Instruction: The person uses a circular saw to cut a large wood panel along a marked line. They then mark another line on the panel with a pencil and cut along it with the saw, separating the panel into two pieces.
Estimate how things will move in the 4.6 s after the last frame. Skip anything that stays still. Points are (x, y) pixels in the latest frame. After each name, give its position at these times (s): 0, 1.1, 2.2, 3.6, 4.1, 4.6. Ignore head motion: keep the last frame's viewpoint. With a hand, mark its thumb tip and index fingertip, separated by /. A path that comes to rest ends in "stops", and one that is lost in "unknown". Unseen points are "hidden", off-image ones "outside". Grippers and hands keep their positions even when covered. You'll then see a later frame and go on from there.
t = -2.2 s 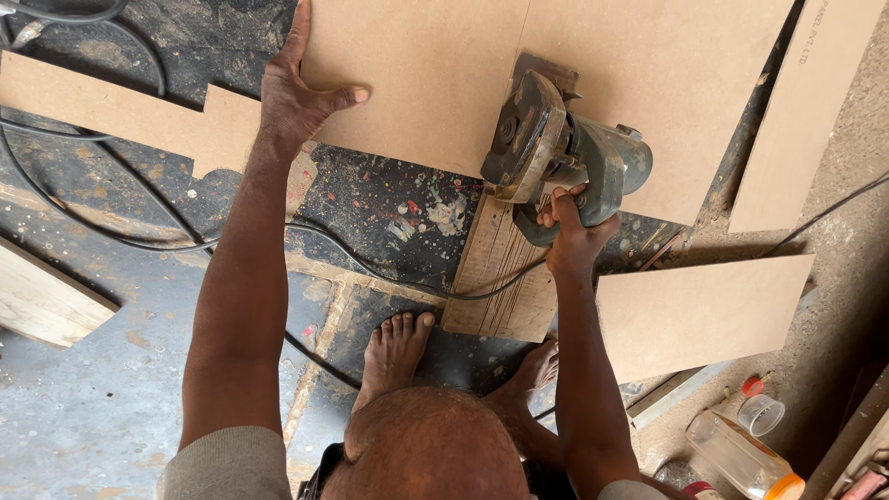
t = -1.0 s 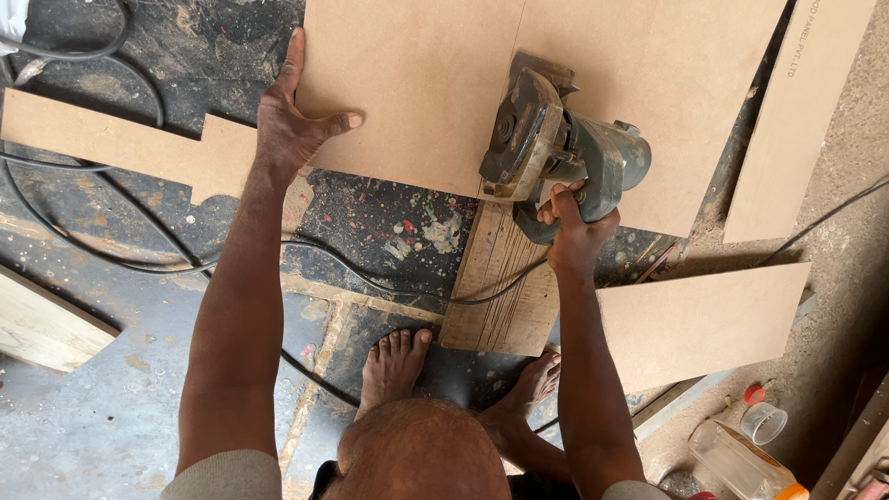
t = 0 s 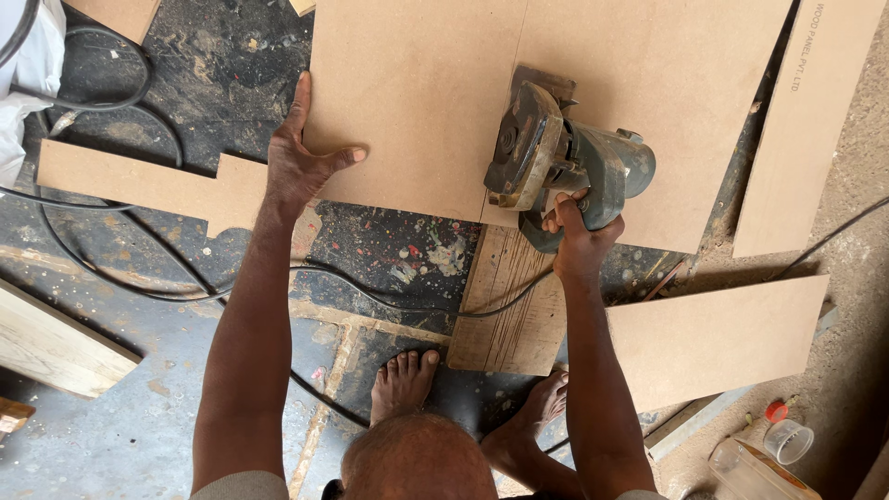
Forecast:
green circular saw: (565, 158) (566, 143) (568, 131) (573, 116) (575, 108) (577, 101)
left hand: (366, 159)/(308, 76) (365, 161)/(307, 77) (363, 164)/(305, 82) (359, 172)/(298, 95) stops
right hand: (564, 202)/(573, 196) (568, 188)/(575, 184) (571, 175)/(579, 171) (571, 165)/(582, 160) (577, 158)/(586, 156) (580, 150)/(590, 149)

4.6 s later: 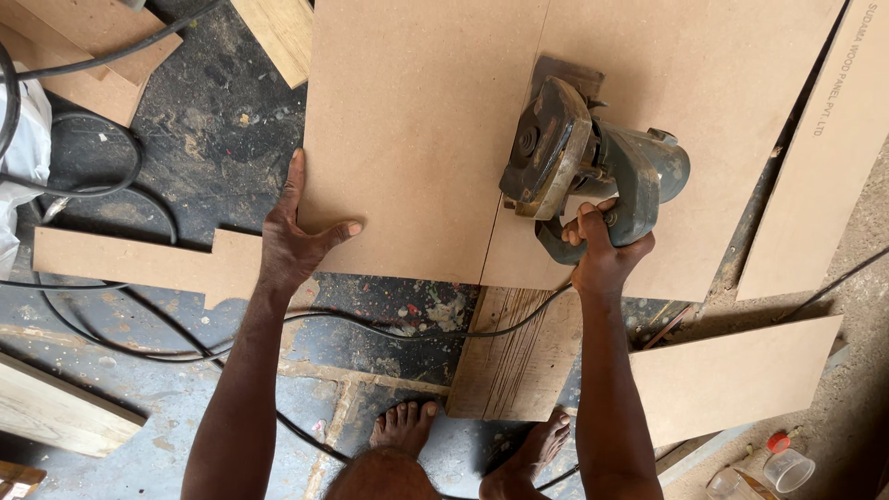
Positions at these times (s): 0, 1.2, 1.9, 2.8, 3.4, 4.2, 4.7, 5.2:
green circular saw: (588, 158) (592, 139) (594, 130) (600, 116) (602, 109) (608, 97) (609, 87) (612, 80)
right hand: (589, 209)/(600, 210) (594, 190)/(606, 190) (597, 182)/(608, 182) (602, 168)/(616, 168) (605, 160)/(616, 159) (610, 149)/(622, 144) (613, 137)/(624, 136) (617, 128)/(625, 128)

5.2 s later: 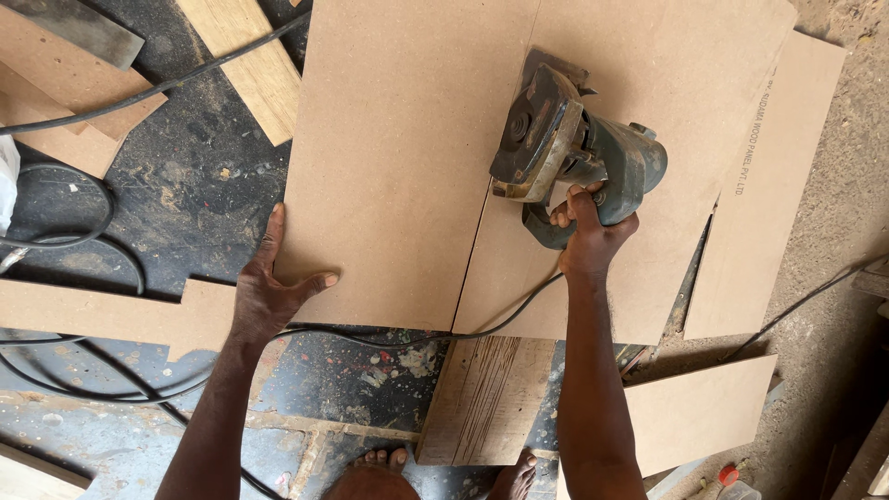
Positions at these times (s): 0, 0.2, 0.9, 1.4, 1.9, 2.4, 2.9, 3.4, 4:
green circular saw: (572, 149) (572, 146) (576, 136) (578, 132) (580, 128) stops
left hand: (335, 282)/(280, 208) (335, 284)/(280, 208) (334, 284)/(279, 208) (334, 284)/(280, 210) (334, 284)/(279, 208) (331, 283)/(278, 207) (332, 279)/(274, 209) (332, 279)/(271, 205) (303, 254)/(272, 216)
right hand: (577, 191)/(584, 192) (579, 189)/(584, 188) (582, 180)/(591, 176) (583, 173)/(591, 170) (581, 168)/(594, 162) (580, 166)/(593, 160) (578, 164)/(589, 156) (577, 157)/(588, 153) (572, 151)/(587, 148)

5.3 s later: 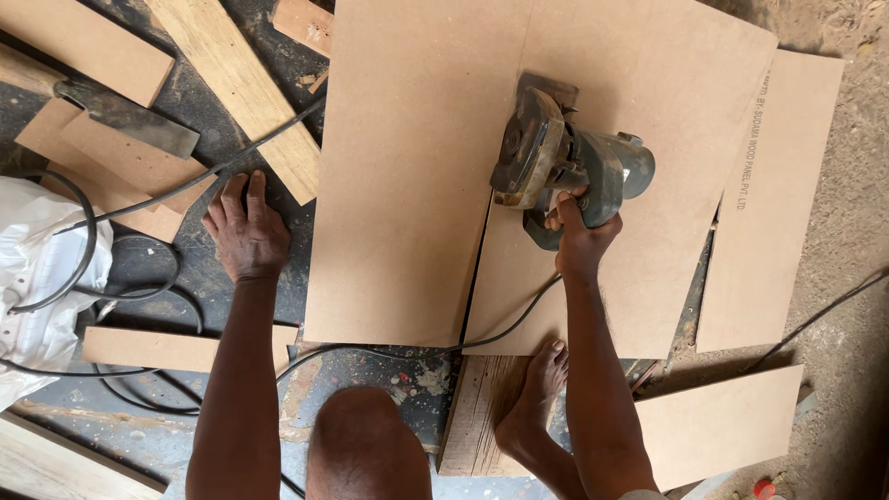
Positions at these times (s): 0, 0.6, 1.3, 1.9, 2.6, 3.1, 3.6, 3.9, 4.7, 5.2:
green circular saw: (567, 158) (566, 156) (568, 154) (570, 150) (571, 145) (572, 140) (573, 135) (572, 131) (575, 123) (577, 116)
right hand: (563, 197)/(574, 195) (565, 201)/(577, 195) (567, 195)/(578, 193) (568, 192)/(577, 189) (569, 186)/(579, 182) (570, 183)/(579, 178) (570, 177)/(580, 173) (570, 174)/(578, 170) (572, 169)/(583, 161) (573, 163)/(585, 155)

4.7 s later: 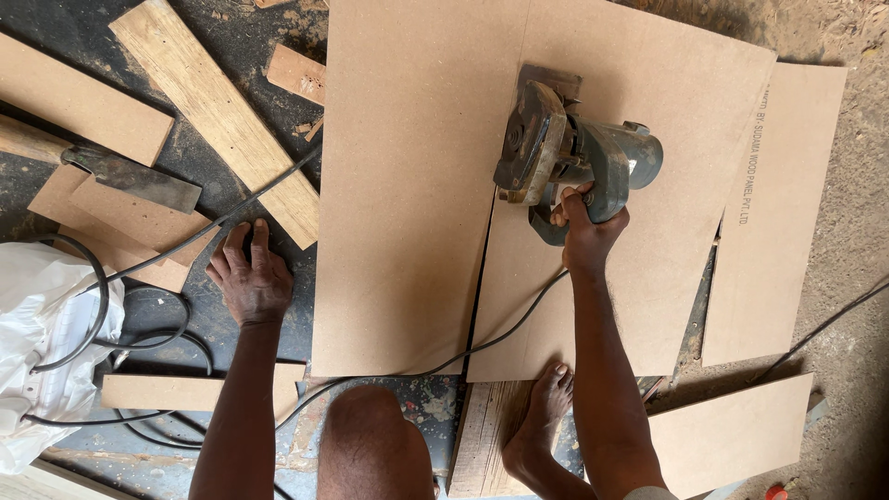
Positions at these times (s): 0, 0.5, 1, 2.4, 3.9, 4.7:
green circular saw: (571, 153) (573, 146) (574, 138) (579, 119) (581, 101) (585, 91)
right hand: (569, 197)/(580, 190) (570, 191)/(581, 184) (573, 182)/(584, 177) (578, 165)/(590, 160) (583, 143)/(593, 139) (587, 132)/(598, 128)

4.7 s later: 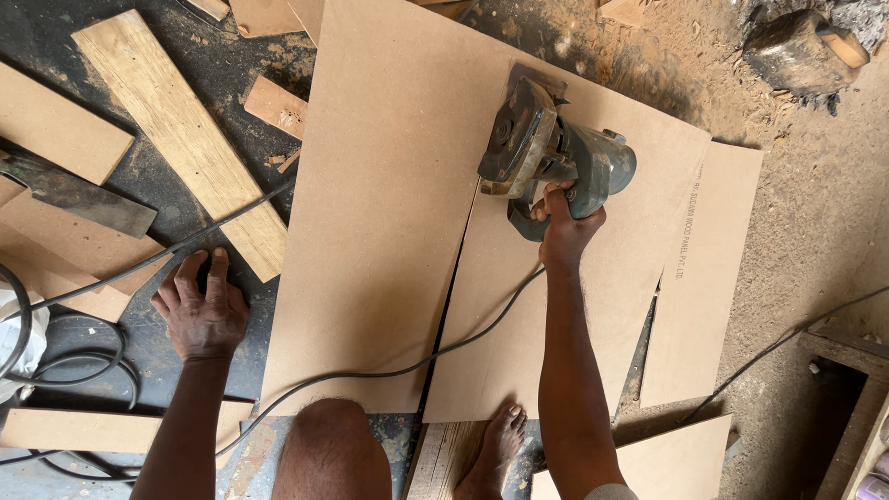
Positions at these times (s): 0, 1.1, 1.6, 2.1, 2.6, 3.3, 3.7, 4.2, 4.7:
green circular saw: (551, 151) (554, 140) (555, 134) (556, 130) (558, 125) (560, 121) (562, 115) (563, 109) (565, 106)
right hand: (552, 189)/(561, 186) (554, 176)/(563, 174) (556, 171)/(566, 168) (560, 167)/(570, 163) (560, 161)/(569, 158) (562, 155)/(570, 152) (564, 150)/(573, 145) (564, 144)/(574, 141) (566, 140)/(575, 138)

